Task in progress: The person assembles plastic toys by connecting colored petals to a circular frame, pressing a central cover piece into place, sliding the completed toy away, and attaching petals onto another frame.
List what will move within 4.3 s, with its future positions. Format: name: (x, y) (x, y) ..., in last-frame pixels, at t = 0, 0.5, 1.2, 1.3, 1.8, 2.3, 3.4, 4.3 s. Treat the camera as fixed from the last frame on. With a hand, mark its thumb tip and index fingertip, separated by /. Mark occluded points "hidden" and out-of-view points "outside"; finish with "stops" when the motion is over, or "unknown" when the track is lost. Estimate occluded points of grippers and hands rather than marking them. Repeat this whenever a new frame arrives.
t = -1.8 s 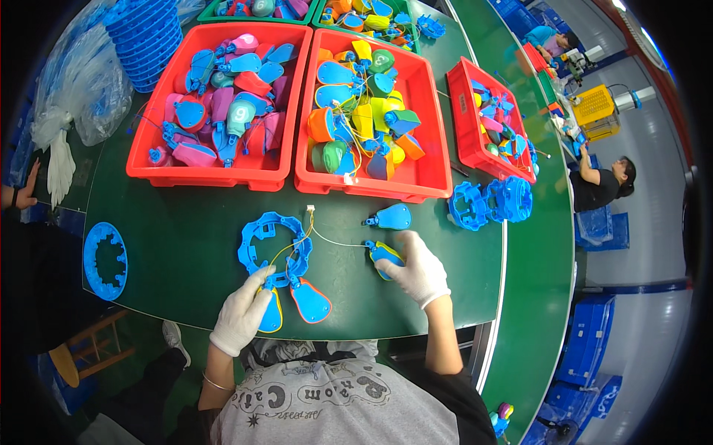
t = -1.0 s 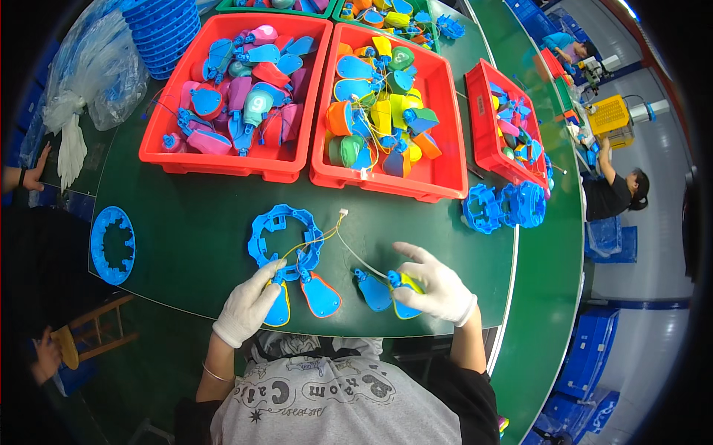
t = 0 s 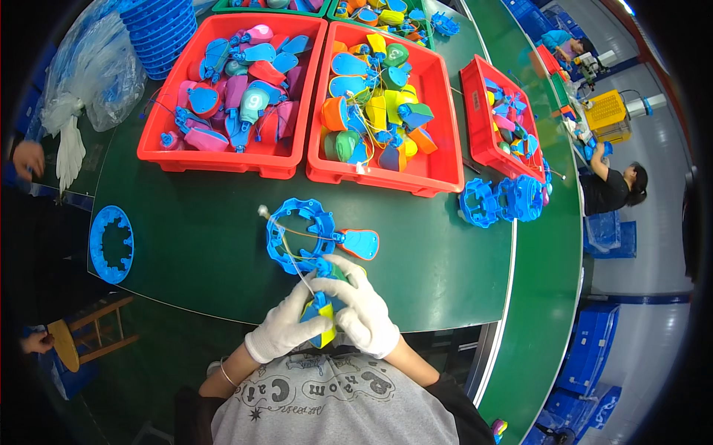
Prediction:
blue ring frame with petals: (301, 235) (301, 234) (300, 238) (301, 239) (288, 237) (298, 236) (299, 264) (311, 257)
lime-yellow and blue petal: (321, 323) (277, 297) (283, 297) (284, 298) (271, 299) (311, 298) (308, 332) hidden
green and blue petal: (332, 274) (376, 288) (321, 300) (322, 301) (313, 294) (335, 269) (333, 300) hidden
left hand: (326, 322)/(316, 270) (275, 296)/(278, 255) (276, 282)/(287, 263) (279, 283)/(291, 266) (275, 283)/(282, 262) (288, 271)/(290, 254) (266, 255)/(288, 247) (286, 270)/(293, 267)
right hand: (330, 319)/(320, 284) (391, 270)/(351, 261) (323, 296)/(318, 269) (325, 296)/(318, 270) (310, 282)/(305, 261) (327, 281)/(327, 258) (320, 265)/(308, 259) (307, 307)/(317, 273)

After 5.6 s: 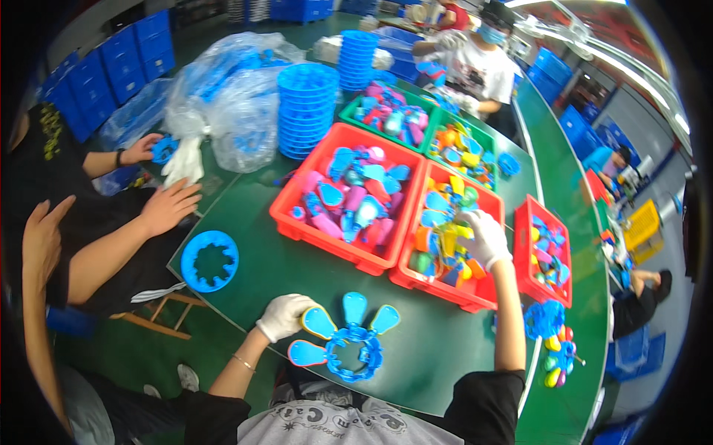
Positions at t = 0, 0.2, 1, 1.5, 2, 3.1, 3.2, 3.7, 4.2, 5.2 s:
green and blue petal: (354, 308) (376, 305) stops
wired bunch of pink and purple petals: (320, 217) (320, 217) (320, 217) (320, 217) (320, 217) (320, 217) (320, 217) (322, 200) (341, 193) (417, 230)
left hand: (313, 319)/(319, 313) (313, 319)/(318, 312) (318, 317)/(324, 309) (309, 311)/(318, 304) outside (293, 323)/(297, 305) (310, 320)/(314, 302) (297, 304)/(309, 292) (294, 306)/(301, 296) (365, 205)/(367, 193)
right hand: (461, 240)/(460, 219) (457, 248)/(454, 234) (491, 235)/(481, 237) (507, 242)/(497, 244) (460, 236)/(475, 221) (443, 249)/(456, 230) (395, 238)/(402, 219) (303, 194)/(301, 181) (385, 115)/(371, 129) (481, 150)/(450, 156)

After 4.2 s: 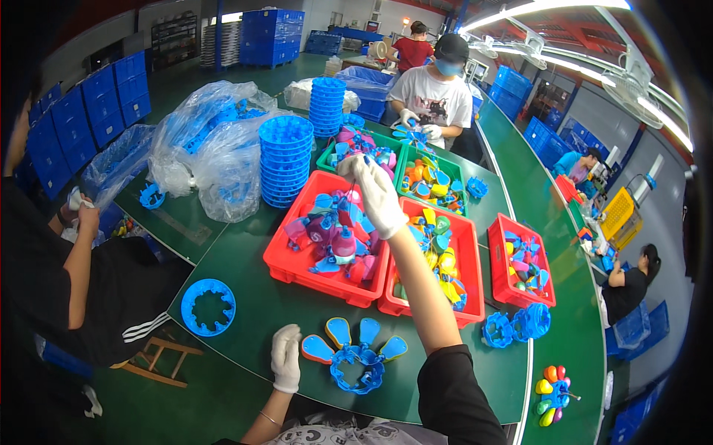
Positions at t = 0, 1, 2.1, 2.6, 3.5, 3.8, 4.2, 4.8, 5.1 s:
wired bunch of pink and purple petals: (326, 234) (396, 258) (345, 238) (308, 250) (308, 250) (308, 250) (308, 250) (308, 250) (309, 242)
wired bunch of yellow, green and orange petals: hidden hidden hidden (427, 277) (429, 265) (416, 235) (270, 225) (162, 229) (118, 231)
left hand: (291, 342)/(296, 332) (346, 242)/(346, 232) (325, 356)/(333, 351) (283, 337)/(290, 334) (290, 337)/(295, 335) stops
right hand: (359, 162)/(348, 175) (444, 182)/(418, 190) (375, 191)/(357, 195) (428, 259)/(429, 243) (507, 218)/(489, 217) (452, 154)/(435, 167) (285, 167)/(277, 178) (257, 214)/(255, 184) (269, 271)/(265, 260)

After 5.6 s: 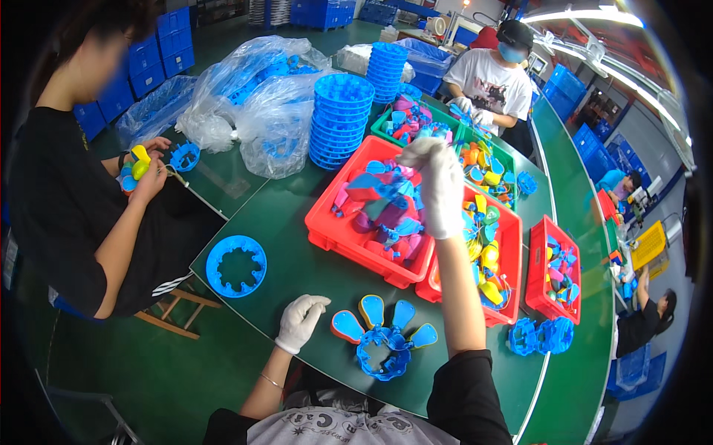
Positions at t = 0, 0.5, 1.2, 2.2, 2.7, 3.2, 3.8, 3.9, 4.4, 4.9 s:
blue ring frame with petals: (383, 353) (383, 353) (383, 353) (358, 347) (377, 332) (380, 325) (366, 315) stops
lime-yellow and blue petal: (423, 336) (423, 336) (423, 336) (405, 342) (389, 288) (353, 286) (345, 274) stops
green and blue petal: (403, 315) (403, 315) (403, 315) (388, 312) (355, 292) (333, 312) (322, 300) stops
wired bunch of pink and purple petals: (384, 202) (466, 354) (456, 338) (478, 316) (463, 343) (446, 346) (440, 339) stops
left hand: (318, 307)/(325, 304) (314, 320)/(320, 324) (373, 392)/(379, 389) (339, 350)/(331, 324) (314, 372)/(328, 364) (343, 362)/(355, 347) (338, 344)/(346, 335) stops
right hand: (442, 143)/(410, 151) (594, 369)/(564, 359) (533, 350)/(498, 346) (515, 275)/(491, 286) (474, 308)/(457, 316) (396, 339)/(413, 346) (385, 333)/(398, 343) (387, 334)/(399, 345) (377, 331)/(389, 347) (378, 333)/(387, 349)

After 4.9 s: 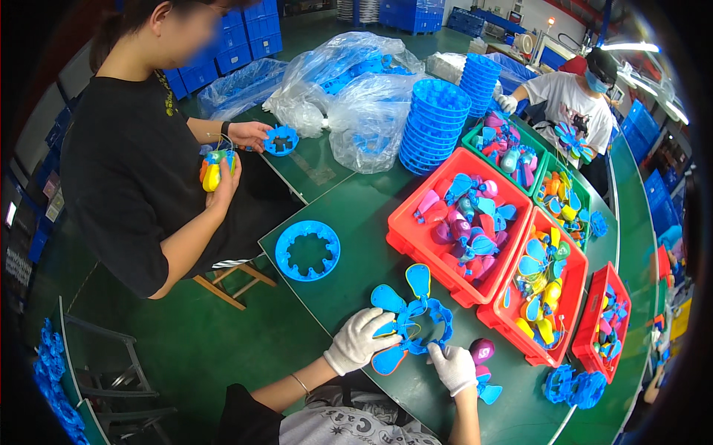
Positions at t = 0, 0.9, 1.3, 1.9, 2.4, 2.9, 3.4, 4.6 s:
blue ring frame with petals: (424, 326) (424, 324) (421, 322) (418, 322) (421, 322) (416, 320) (423, 321) (490, 317)
lime-yellow and blue petal: (418, 280) (413, 277) (412, 275) (409, 275) (413, 277) (407, 273) (414, 274) (498, 259)
green and blue petal: (388, 298) (384, 300) (381, 298) (378, 298) (382, 297) (377, 294) hidden (471, 273)
left hand: (388, 344)/(400, 339) (382, 344)/(393, 340) (374, 365)/(387, 349) (372, 359)/(378, 357) (360, 340)/(368, 332) (352, 326)/(355, 316) (388, 365)/(396, 349) (448, 328)/(459, 319)
right hand: (429, 347)/(433, 364) (435, 342)/(431, 362) (432, 339)/(426, 361) (431, 339)/(423, 362) (432, 339)/(424, 361) (433, 339)/(424, 362) (431, 339)/(423, 360) (485, 327)/(479, 317)

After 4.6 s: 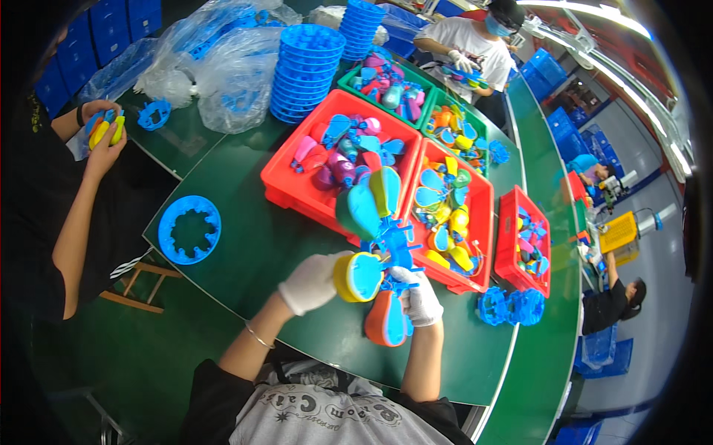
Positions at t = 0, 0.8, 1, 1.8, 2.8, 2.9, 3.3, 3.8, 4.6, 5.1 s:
blue ring frame with petals: (392, 254) (333, 233) (276, 255) (299, 166) (340, 176) (345, 178) (339, 203) (378, 230) (401, 205) (401, 227)
lime-yellow and blue petal: (385, 191) (344, 173) (292, 200) (333, 104) (399, 148) (402, 154) (406, 186) (432, 239) (468, 216) (463, 256)
green and blue petal: (359, 211) (384, 191) (327, 227) (368, 140) (394, 216) (395, 220) (398, 246) (409, 264) (451, 261) (435, 279)
wired bunch of pink and purple petals: hidden (351, 316) (380, 325) (333, 303) (376, 282) (383, 280) (394, 287) (352, 330) (356, 318) (366, 348)
left hand: (349, 275)/(359, 263) (333, 226)/(342, 231) (287, 258)/(291, 257) (304, 163)/(308, 166) (359, 192)/(358, 188) (357, 195)/(355, 192) (361, 192)/(361, 206) (409, 236)/(401, 248) (414, 213)/(412, 219) (431, 210)/(422, 229)
right hand: (389, 266)/(380, 256) (389, 276)/(371, 286) (430, 284)/(408, 300) (310, 255)/(330, 234) (417, 223)/(399, 220) (431, 212)/(404, 215) (453, 260)/(434, 254) (375, 282)/(361, 241) (371, 264)/(368, 229) (387, 293)/(379, 240)

